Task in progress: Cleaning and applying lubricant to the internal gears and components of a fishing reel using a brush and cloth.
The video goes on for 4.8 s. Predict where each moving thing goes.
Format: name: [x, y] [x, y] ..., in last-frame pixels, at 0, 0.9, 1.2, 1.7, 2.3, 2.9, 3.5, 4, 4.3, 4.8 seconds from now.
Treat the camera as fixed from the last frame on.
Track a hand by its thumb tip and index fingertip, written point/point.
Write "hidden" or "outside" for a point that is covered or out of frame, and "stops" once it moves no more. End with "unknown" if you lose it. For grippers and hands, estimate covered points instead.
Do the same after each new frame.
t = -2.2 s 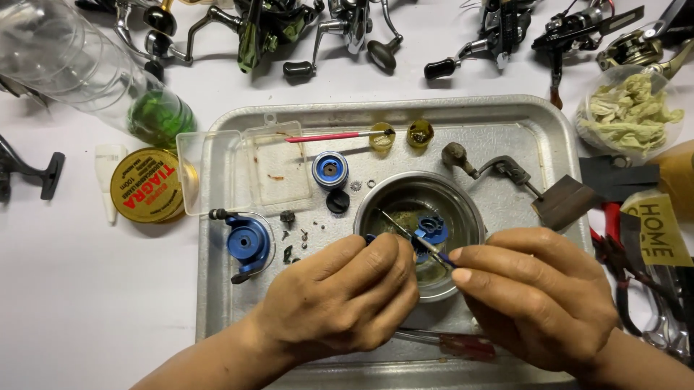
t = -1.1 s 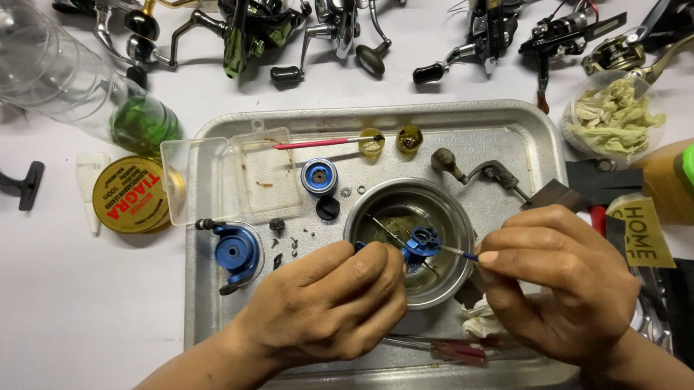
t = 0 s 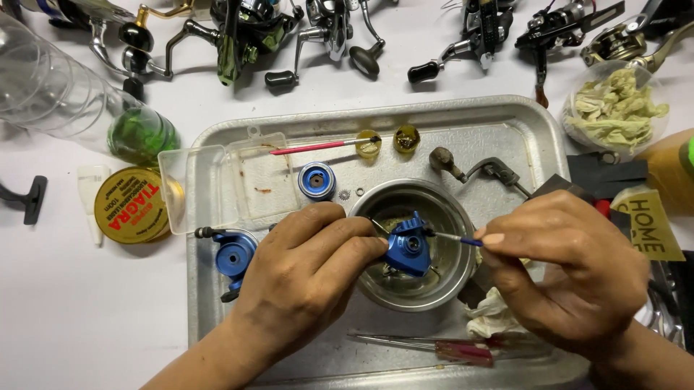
blue fishing reel body: [408, 248] [413, 259] [414, 262] [414, 261] [414, 259] [410, 253] [405, 236] [399, 224] [397, 224] [406, 240]
blue-handled small brush: [464, 239] [451, 261] [459, 261] [452, 267] [464, 266] [471, 253] [483, 235] [449, 217] [467, 234] [426, 267]
left hand: [370, 239]/[377, 239] [382, 253]/[388, 254] [385, 254]/[389, 256] [383, 253]/[390, 255] [382, 250]/[386, 252] [371, 243]/[380, 243] [373, 252]/[381, 233] [362, 237]/[374, 224] [363, 238]/[372, 224] [380, 257]/[386, 244]
right hand: [499, 268]/[495, 239] [471, 271]/[472, 260] [486, 263]/[494, 247] [476, 277]/[477, 268] [487, 279]/[490, 268] [489, 271]/[492, 255] [503, 227]/[520, 223] [461, 223]/[462, 218] [487, 227]/[494, 222] [461, 297]/[450, 275]

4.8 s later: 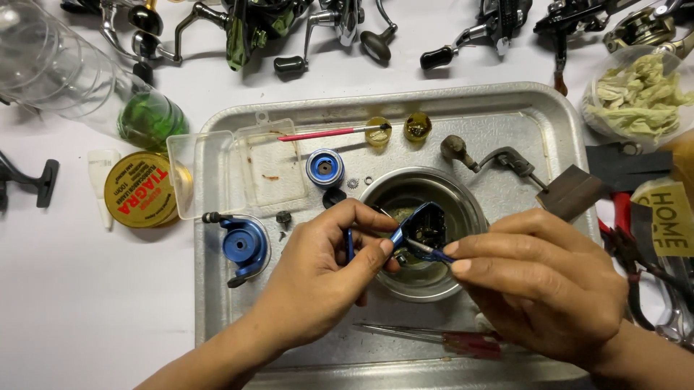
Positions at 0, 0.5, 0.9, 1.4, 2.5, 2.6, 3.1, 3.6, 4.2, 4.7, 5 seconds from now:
blue fishing reel body: [418, 229] [417, 232] [408, 222] [408, 225] [397, 211] [396, 210] [403, 213] [414, 226] [416, 226] [408, 218] [403, 216]
blue-handled small brush: [438, 255] [442, 240] [455, 210] [464, 219] [444, 210] [442, 230] [477, 222] [449, 225] [448, 224] [473, 211] [460, 226]
left hand: [390, 245]/[397, 233] [394, 252]/[397, 237] [384, 243]/[385, 226] [384, 242]/[397, 214] [378, 235]/[386, 201] [377, 232]/[384, 200] [380, 232]/[392, 205] [387, 241]/[400, 214] [387, 240]/[403, 217] [386, 238]/[396, 212] [382, 236]/[392, 210]
right hand: [474, 286]/[464, 263] [460, 257]/[461, 246] [465, 210]/[463, 207] [488, 232]/[490, 227] [454, 218]/[457, 211] [450, 236]/[451, 229] [500, 228]/[512, 219] [468, 244]/[470, 233] [462, 238]/[468, 233] [482, 205]/[491, 202] [472, 225]/[472, 220]

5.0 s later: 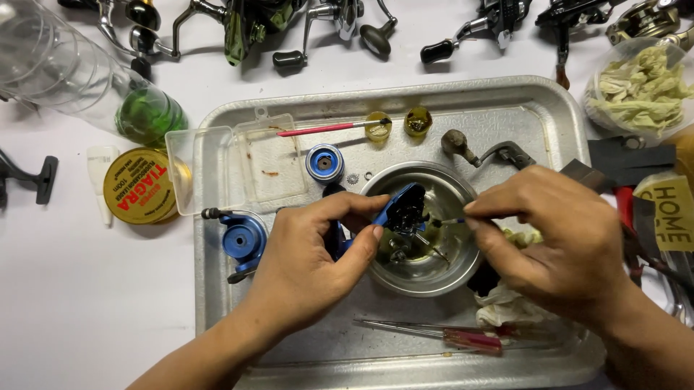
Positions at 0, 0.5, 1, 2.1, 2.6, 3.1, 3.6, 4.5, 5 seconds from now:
blue fishing reel body: [402, 210] [408, 213] [411, 213] [397, 202] [413, 214] [421, 224] [417, 220] [392, 195] [407, 210]
blue-handled small brush: [460, 220] [461, 226] [461, 229] [459, 214] [445, 225] [487, 217] [466, 220] [442, 207] [451, 210]
left hand: [381, 230]/[391, 205] [386, 234]/[396, 208] [388, 236]/[398, 210] [371, 219]/[377, 201] [384, 233]/[395, 212] [395, 247]/[400, 232] [392, 245]/[397, 228] [368, 219]/[365, 212] [382, 230]/[383, 223]
right hand: [472, 219]/[472, 214] [477, 243]/[480, 229] [476, 248]/[478, 230] [473, 217]/[475, 209] [468, 255]/[459, 238] [515, 243]/[520, 230] [480, 242]/[485, 227] [457, 225]/[454, 216] [471, 230]/[473, 228]

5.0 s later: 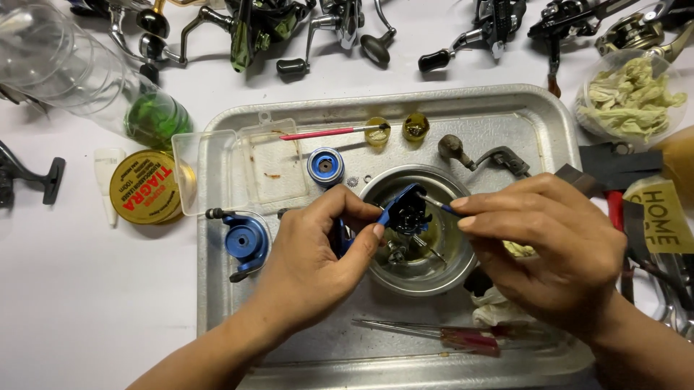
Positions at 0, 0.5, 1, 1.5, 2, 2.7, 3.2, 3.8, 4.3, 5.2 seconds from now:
blue fishing reel body: [404, 210] [407, 208] [405, 206] [394, 197] [390, 191] [389, 190] [392, 192] [414, 214] [416, 215] [402, 209]
blue-handled small brush: [447, 209] [446, 208] [458, 203] [447, 202] [447, 214] [443, 210] [455, 216] [449, 226] [434, 242] [450, 205]
left hand: [381, 229]/[382, 223] [384, 230]/[383, 224] [382, 229]/[381, 220] [372, 219]/[371, 211] [366, 215]/[366, 209] [365, 215]/[365, 207] [366, 215]/[366, 207] [386, 230]/[395, 211] [387, 231]/[395, 214] [380, 228]/[385, 213]
right hand: [465, 228]/[467, 226] [466, 237]/[465, 228] [472, 230]/[482, 224] [455, 217]/[458, 210] [461, 221]/[458, 216] [455, 223]/[457, 218] [467, 230]/[468, 220] [468, 241]/[471, 229] [460, 265]/[456, 253] [461, 210]/[462, 202]

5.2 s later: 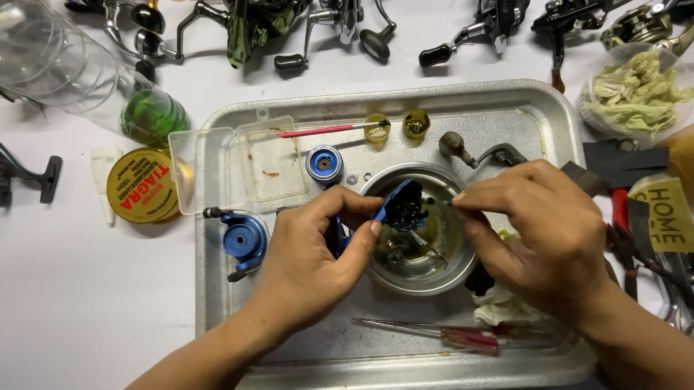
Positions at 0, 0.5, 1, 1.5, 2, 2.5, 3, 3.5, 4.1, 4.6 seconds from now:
blue fishing reel body: [400, 207] [407, 210] [411, 214] [413, 214] [395, 199] [406, 209] [410, 213] [414, 216] [403, 210] [397, 205]
blue-handled small brush: [449, 203] [450, 226] [432, 236] [446, 228] [446, 221] [453, 229] [439, 224] [442, 214] [466, 215] [458, 216]
left hand: [378, 227]/[383, 211] [385, 235]/[388, 218] [388, 240]/[391, 223] [389, 238]/[393, 222] [370, 220]/[376, 202] [380, 228]/[387, 210] [381, 232]/[391, 215] [384, 233]/[394, 218] [382, 231]/[387, 215] [376, 224]/[379, 211]
right hand: [461, 208]/[462, 200] [465, 235]/[465, 225] [447, 250]/[449, 241] [460, 234]/[463, 229] [458, 220]/[455, 213] [465, 237]/[470, 228] [454, 241]/[456, 233] [469, 240]/[460, 226] [484, 227]/[491, 218] [474, 217]/[473, 210]

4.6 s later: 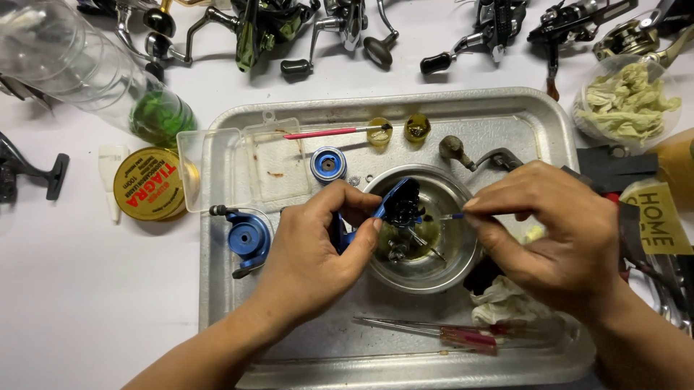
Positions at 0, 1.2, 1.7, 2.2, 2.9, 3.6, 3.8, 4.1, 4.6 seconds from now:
blue fishing reel body: [399, 205] [408, 214] [412, 215] [412, 212] [394, 196] stops
blue-handled small brush: [458, 216] [447, 230] [452, 228] [447, 234] [451, 219] [449, 224] [444, 226] [444, 223] [452, 222]
left hand: [379, 223]/[381, 210] [387, 235]/[393, 220] [391, 240]/[394, 224] [390, 238]/[391, 224] [372, 220]/[363, 223] [372, 220]/[365, 222] [372, 215]/[361, 219] [372, 217]/[363, 219] [370, 219]/[367, 200]
right hand: [473, 217]/[472, 210] [463, 244]/[460, 233] [465, 241]/[465, 231] [459, 246]/[460, 240] [465, 224]/[467, 217] [461, 241]/[462, 233] [456, 239]/[458, 236] [456, 237]/[456, 232] [465, 231]/[466, 222]

